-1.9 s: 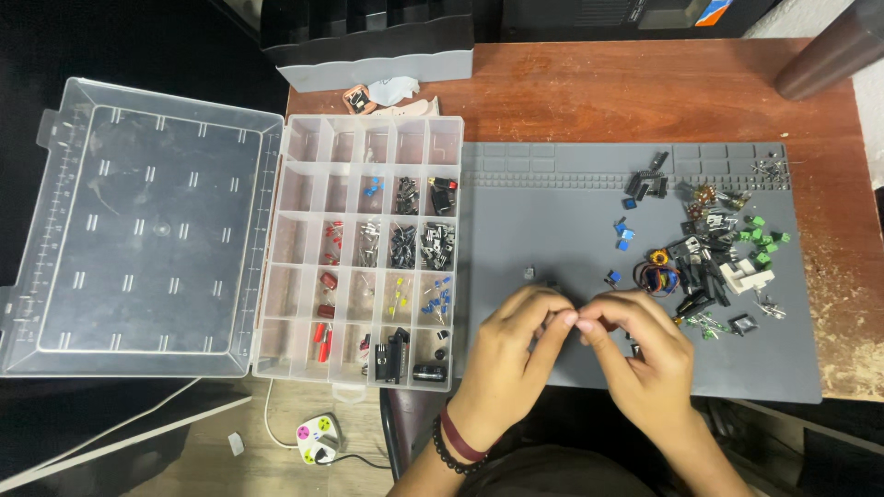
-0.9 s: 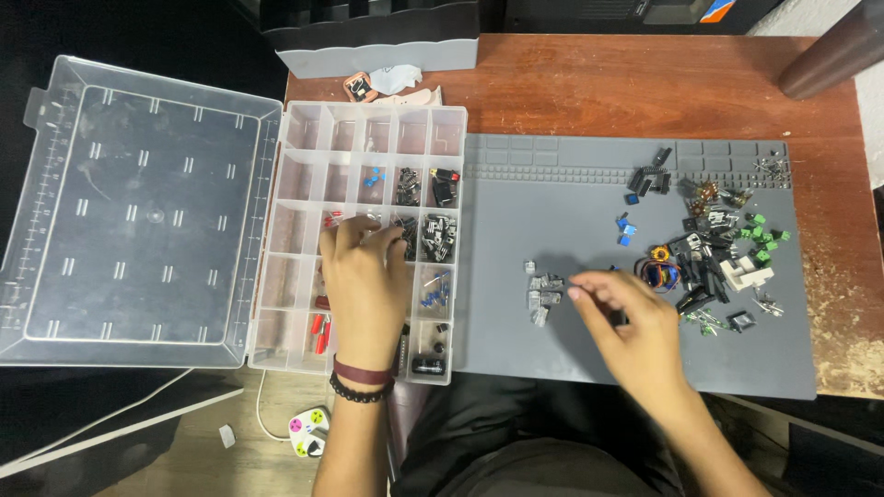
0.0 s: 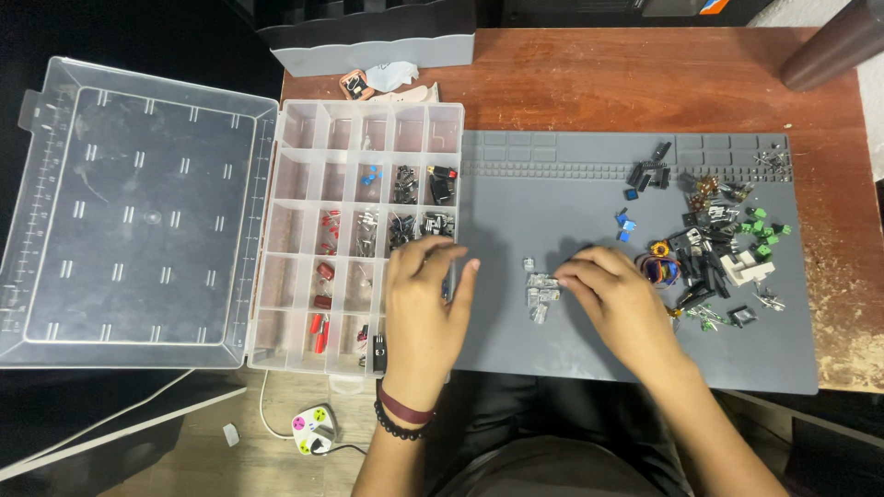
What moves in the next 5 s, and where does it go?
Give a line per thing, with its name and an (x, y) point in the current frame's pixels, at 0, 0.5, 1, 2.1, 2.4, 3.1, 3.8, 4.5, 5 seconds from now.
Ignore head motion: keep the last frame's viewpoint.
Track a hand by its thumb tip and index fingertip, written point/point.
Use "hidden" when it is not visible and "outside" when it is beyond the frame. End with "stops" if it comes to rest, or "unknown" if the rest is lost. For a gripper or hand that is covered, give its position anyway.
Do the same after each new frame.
tiny black electronic component: hidden (577, 284) (567, 301) (573, 301) (585, 301) (573, 300) (581, 305) hidden hidden
left hand: (472, 263)/(465, 255) (560, 304)/(571, 282) (560, 306)/(564, 313) (563, 299)/(564, 312) (582, 311)/(584, 301) (565, 307)/(567, 307) (571, 313)/(575, 306) (446, 259)/(456, 260) (398, 239)/(391, 229)
right hand: (562, 280)/(559, 276) (587, 296)/(573, 271) (573, 316)/(568, 308) (582, 314)/(579, 306) (596, 300)/(590, 309) (577, 312)/(578, 304) (585, 307)/(583, 314) (586, 312)/(590, 336) (622, 300)/(617, 326)

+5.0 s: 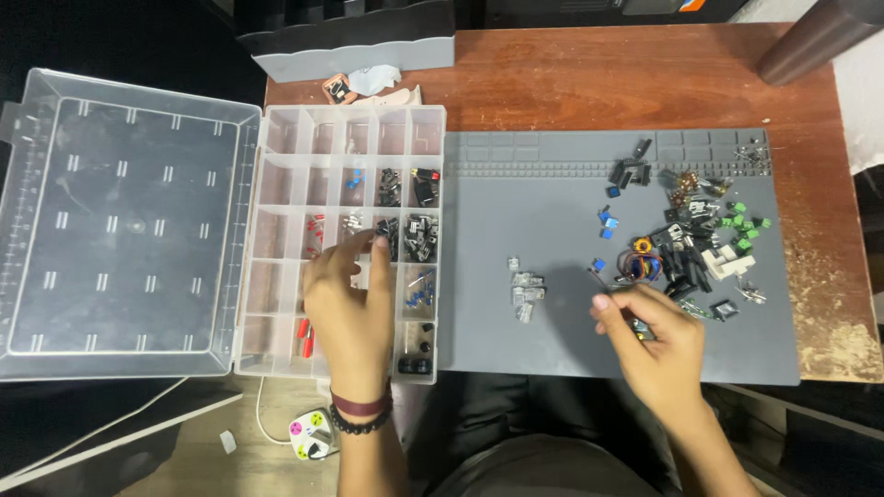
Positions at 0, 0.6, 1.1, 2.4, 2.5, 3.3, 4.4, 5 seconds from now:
tiny dark electronic component: hidden hidden hidden hidden hidden (597, 249) (580, 299) (559, 305)
left hand: (379, 245)/(373, 236) (534, 295)/(535, 287) (544, 312)/(546, 305) (561, 329)/(559, 328) (559, 329)/(557, 328) (585, 282)/(594, 254) (569, 308)/(580, 294) (555, 303)/(560, 310)
right hand: (602, 299)/(598, 324) (641, 218)/(633, 206) (621, 217)/(606, 209) (613, 219)/(622, 216) (614, 222)/(620, 217) (606, 256)/(594, 263) (587, 302)/(558, 294) (570, 315)/(567, 302)

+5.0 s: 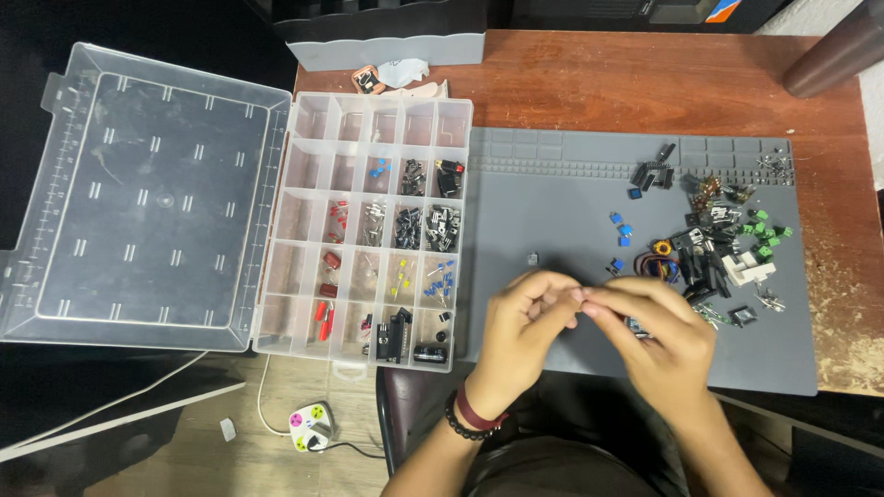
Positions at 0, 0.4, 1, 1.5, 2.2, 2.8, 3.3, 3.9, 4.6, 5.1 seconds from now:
tiny dark electronic component: (581, 295) (563, 288) (526, 271) (473, 229) (408, 176) hidden hidden hidden hidden hidden
small dark blue square component: (635, 193) (635, 193) (635, 193) (635, 193) (635, 193) (635, 193) (635, 193) (599, 258) (576, 289) (596, 289)
left hand: (578, 294)/(583, 301) (558, 296)/(566, 292) (513, 281)/(530, 273) (529, 290)/(534, 281) (528, 294)/(534, 291) (529, 296)/(535, 293) (533, 297)/(542, 295) (576, 298)/(581, 272) (575, 291)/(582, 296) (593, 305)/(593, 285)
right hand: (592, 306)/(590, 293) (578, 300)/(568, 289) (534, 274)/(530, 276) (454, 216)/(448, 204) (429, 176)/(412, 179) (471, 172)/(454, 149) (646, 202)/(633, 181) (608, 265)/(603, 257) (590, 307)/(584, 286) (600, 292)/(595, 302)

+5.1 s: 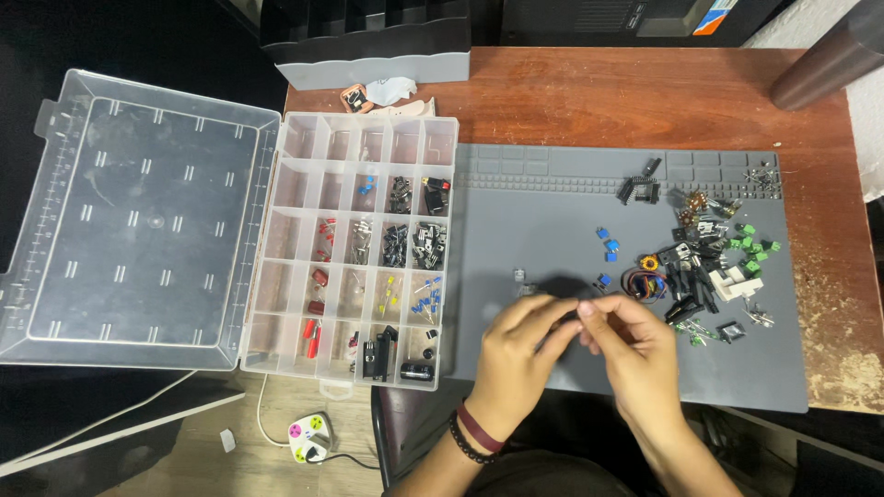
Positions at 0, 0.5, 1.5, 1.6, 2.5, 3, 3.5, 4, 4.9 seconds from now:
small dark blue square component: (579, 305) (562, 302) (564, 311) (559, 311) (576, 311) (553, 311) (562, 311) hidden hidden
left hand: (574, 323)/(574, 302) (557, 306)/(563, 305) (555, 313)/(562, 312) (556, 313)/(562, 310) (565, 327)/(571, 305) (550, 308)/(542, 331) (545, 309)/(543, 335) (523, 288)/(519, 312) (521, 292)/(520, 305)
right hand: (583, 308)/(578, 318) (571, 317)/(568, 298) (569, 325)/(568, 300) (567, 325)/(562, 304) (581, 313)/(575, 334) (558, 328)/(556, 308) (570, 319)/(567, 332) (491, 243)/(487, 244) (424, 209)/(419, 207)

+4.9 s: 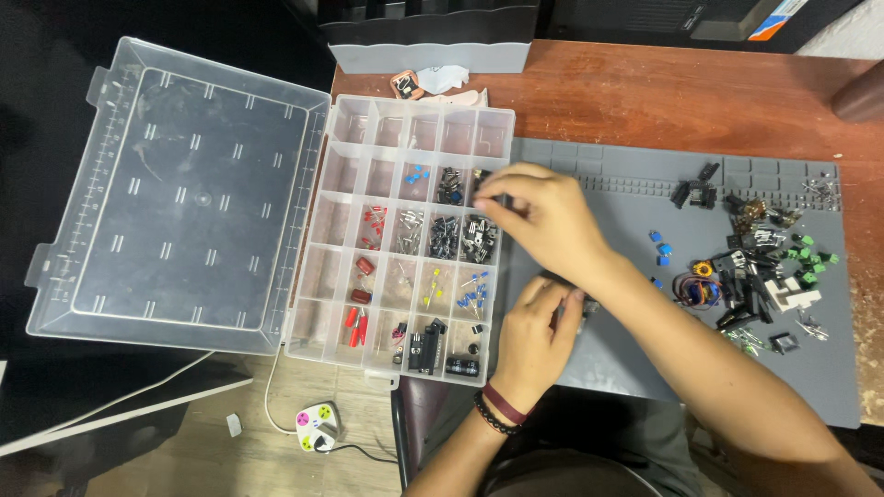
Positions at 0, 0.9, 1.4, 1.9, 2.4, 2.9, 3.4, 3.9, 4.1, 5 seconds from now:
small blue trimmer potentiometer: (655, 236) (655, 236) (655, 236) (653, 244) (623, 290) (613, 302) (619, 307) (617, 305) (609, 308) hidden
left hand: (576, 293)/(572, 306) (584, 292)/(582, 298) (584, 289)/(582, 280) (586, 289)/(589, 281) (628, 306)/(626, 286) (616, 311)/(618, 311) (609, 308)/(616, 296) (618, 310)/(619, 297) (612, 317)/(609, 309) (504, 230)/(500, 229)
right hand: (484, 202)/(480, 200) (718, 240)/(720, 229) (739, 251)/(746, 244) (655, 244)/(654, 236) (627, 292)/(630, 285) (618, 309)/(623, 301) (626, 311)/(630, 307) (630, 309)/(629, 298) (630, 317)/(617, 303) (625, 329)/(627, 325)

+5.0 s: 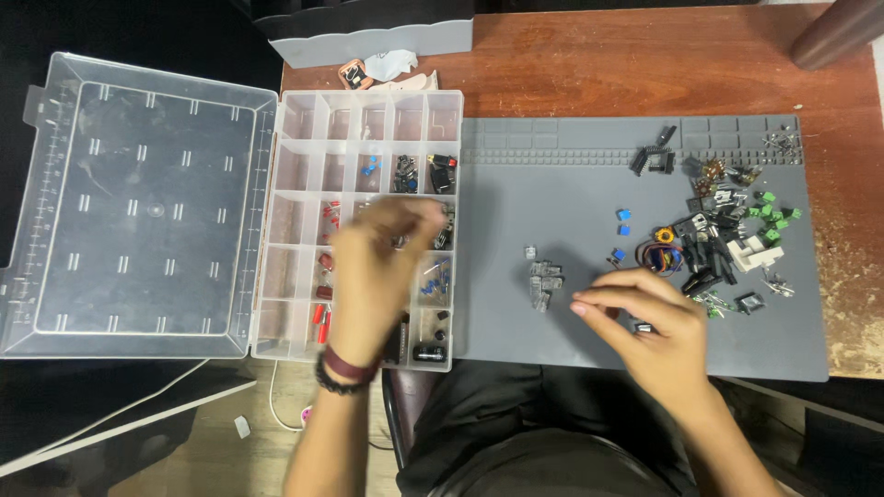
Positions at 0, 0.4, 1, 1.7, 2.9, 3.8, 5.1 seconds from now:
small blue trimmer potentiometer: (623, 214) (623, 214) (623, 214) (602, 226) (592, 264) (597, 275) (601, 273)
left hand: (445, 214)/(442, 213) (357, 185)/(363, 174) (505, 243)/(514, 231) (568, 257)/(573, 234) (589, 275)/(594, 249) (600, 284)/(597, 264) (595, 281)/(591, 273)
right hand: (577, 303)/(577, 299) (583, 294)/(583, 290) (640, 237)/(645, 222) (598, 238)/(604, 217) (598, 265)/(585, 267) (593, 280)/(605, 273) (610, 282)/(597, 286)

